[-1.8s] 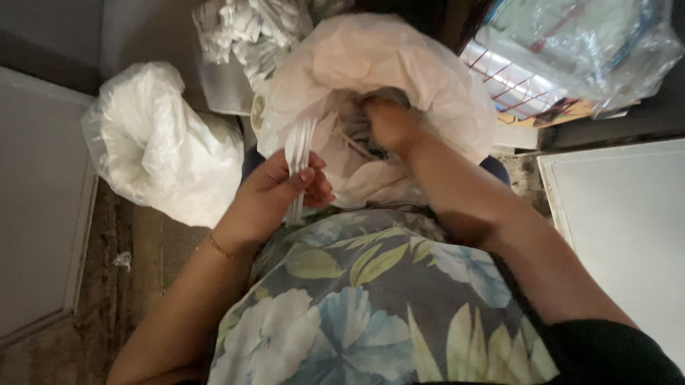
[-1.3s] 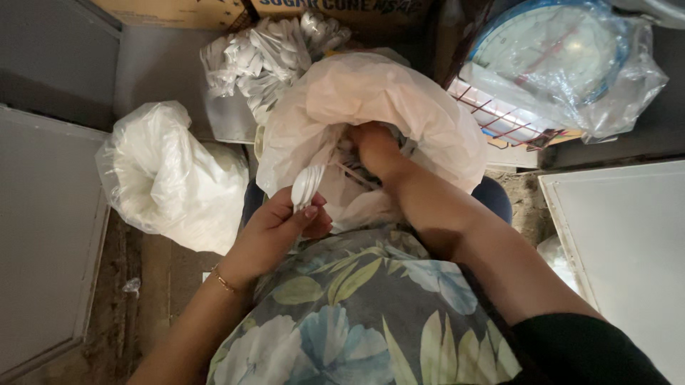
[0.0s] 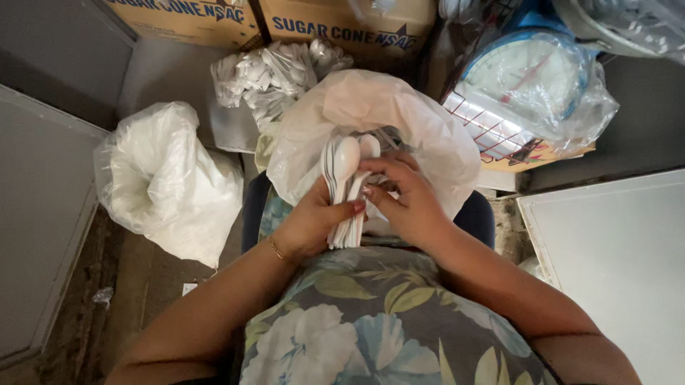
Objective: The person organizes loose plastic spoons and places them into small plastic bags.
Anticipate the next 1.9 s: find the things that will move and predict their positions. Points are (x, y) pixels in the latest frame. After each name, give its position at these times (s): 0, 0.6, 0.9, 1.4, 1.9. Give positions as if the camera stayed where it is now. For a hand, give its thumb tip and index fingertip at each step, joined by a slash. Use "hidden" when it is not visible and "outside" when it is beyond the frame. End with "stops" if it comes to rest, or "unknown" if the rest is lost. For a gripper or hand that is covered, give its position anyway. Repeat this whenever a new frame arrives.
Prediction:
bunch of white plastic spoons: (346, 190) (366, 217) (369, 218) (370, 236) (364, 171)
left hand: (360, 205)/(359, 171) (379, 251)/(393, 232) (387, 248)/(392, 224) (378, 245)/(393, 214) (388, 188)/(393, 157)
right hand: (369, 192)/(365, 169) (392, 199)/(364, 172) (377, 208)/(374, 180) (377, 219)/(382, 212) (367, 224)/(370, 182)

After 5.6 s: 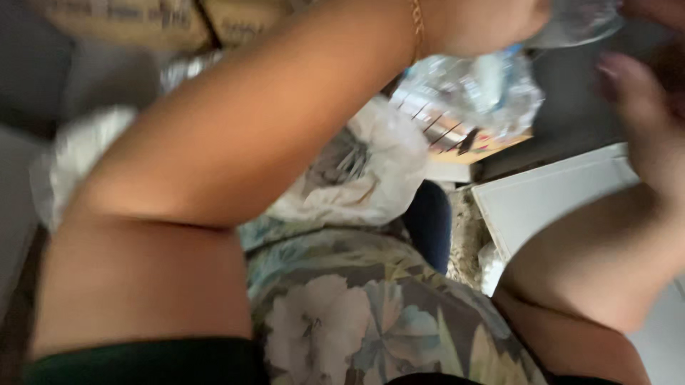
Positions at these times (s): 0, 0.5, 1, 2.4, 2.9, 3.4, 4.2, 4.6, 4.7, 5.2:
clear bag of white spoons: (579, 37) (579, 37) (579, 37) (579, 37) (579, 37) (475, 35) (191, 209) (213, 205) (218, 198) (227, 226)
right hand: (585, 87)/(604, 47) (385, 200)/(377, 192) (381, 231)/(372, 223) (456, 141)/(463, 122) (534, 88)/(659, 6) (544, 24)/(564, 11) (249, 159)/(232, 132) (270, 149)/(249, 133) (274, 142)/(259, 123) (228, 194)/(234, 188)

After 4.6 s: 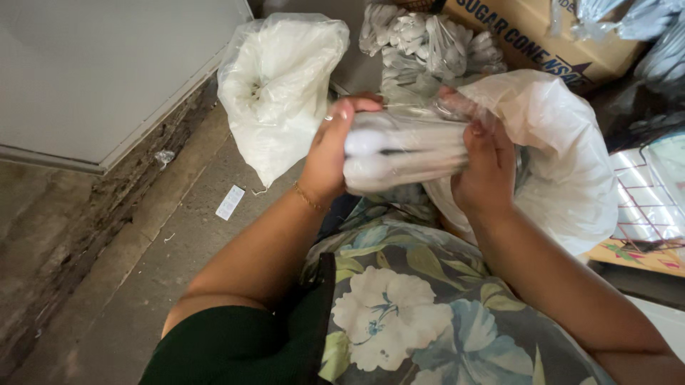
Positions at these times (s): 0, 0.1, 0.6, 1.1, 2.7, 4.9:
clear bag of white spoons: (405, 150) (407, 146) (394, 174) (402, 160) (476, 120) hidden
left hand: (344, 107)/(372, 112) (351, 110)/(366, 118) (400, 208)/(400, 142) (387, 136)/(398, 124) (415, 124)/(407, 84) unknown
right hand: (472, 126)/(456, 101) (475, 121)/(470, 97) (401, 147)/(408, 144) (424, 170)/(436, 136) (493, 152)/(537, 84) (608, 259)/(621, 263)

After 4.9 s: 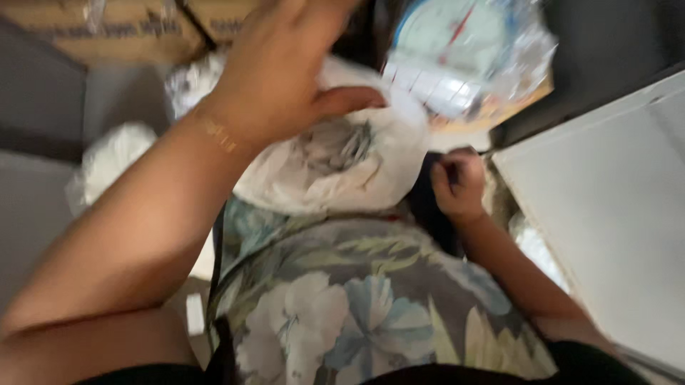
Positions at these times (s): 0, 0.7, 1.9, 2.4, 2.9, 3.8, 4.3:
bunch of white plastic spoons: hidden hidden (319, 161) (303, 200) (259, 189) (228, 180) (235, 169)
right hand: (436, 164)/(443, 160) (357, 165)/(348, 161) (334, 161)/(328, 154) (329, 127)/(314, 118) (310, 173)/(303, 172) (266, 206)/(259, 179) (295, 161)/(291, 143)

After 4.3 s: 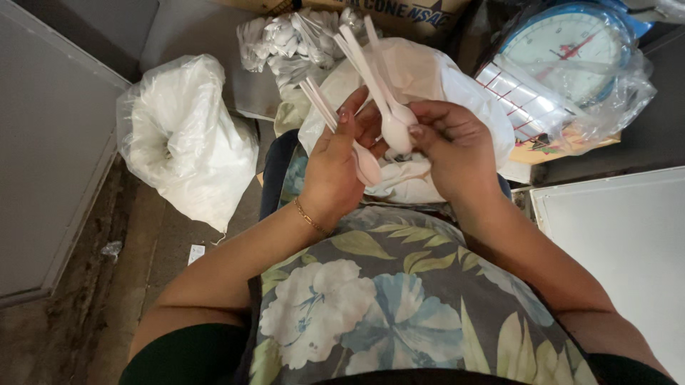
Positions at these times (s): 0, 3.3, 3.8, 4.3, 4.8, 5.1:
clear bag of white spoons: hidden hidden hidden outside (483, 12) (376, 53)
right hand: (409, 131)/(407, 113) (680, 55)/outside (650, 98)/outside unknown

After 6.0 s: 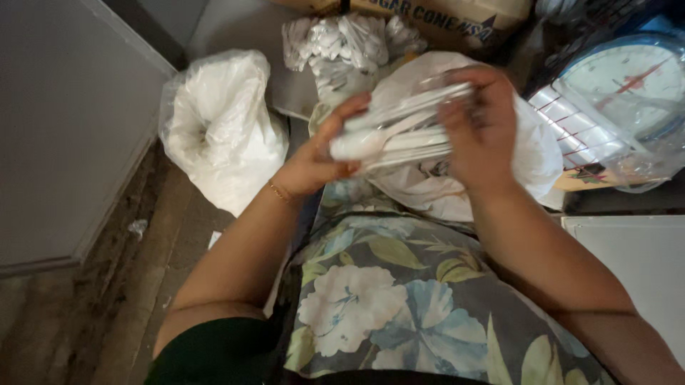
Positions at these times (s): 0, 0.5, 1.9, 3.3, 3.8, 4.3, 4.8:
clear bag of white spoons: (401, 130) (341, 167) (327, 173) (368, 179) (385, 177) (430, 167) (393, 128)
left hand: (354, 171)/(365, 104) (358, 189)/(352, 144) (363, 195)/(352, 120) (365, 176)/(372, 157) (389, 150)/(389, 138) (413, 171)/(409, 112) (346, 93)/(373, 76)
right hand: (441, 102)/(453, 79) (345, 171)/(325, 123) (339, 186)/(329, 171) (370, 175)/(362, 157) (434, 142)/(433, 129) (396, 153)/(416, 123) (457, 126)/(477, 69)

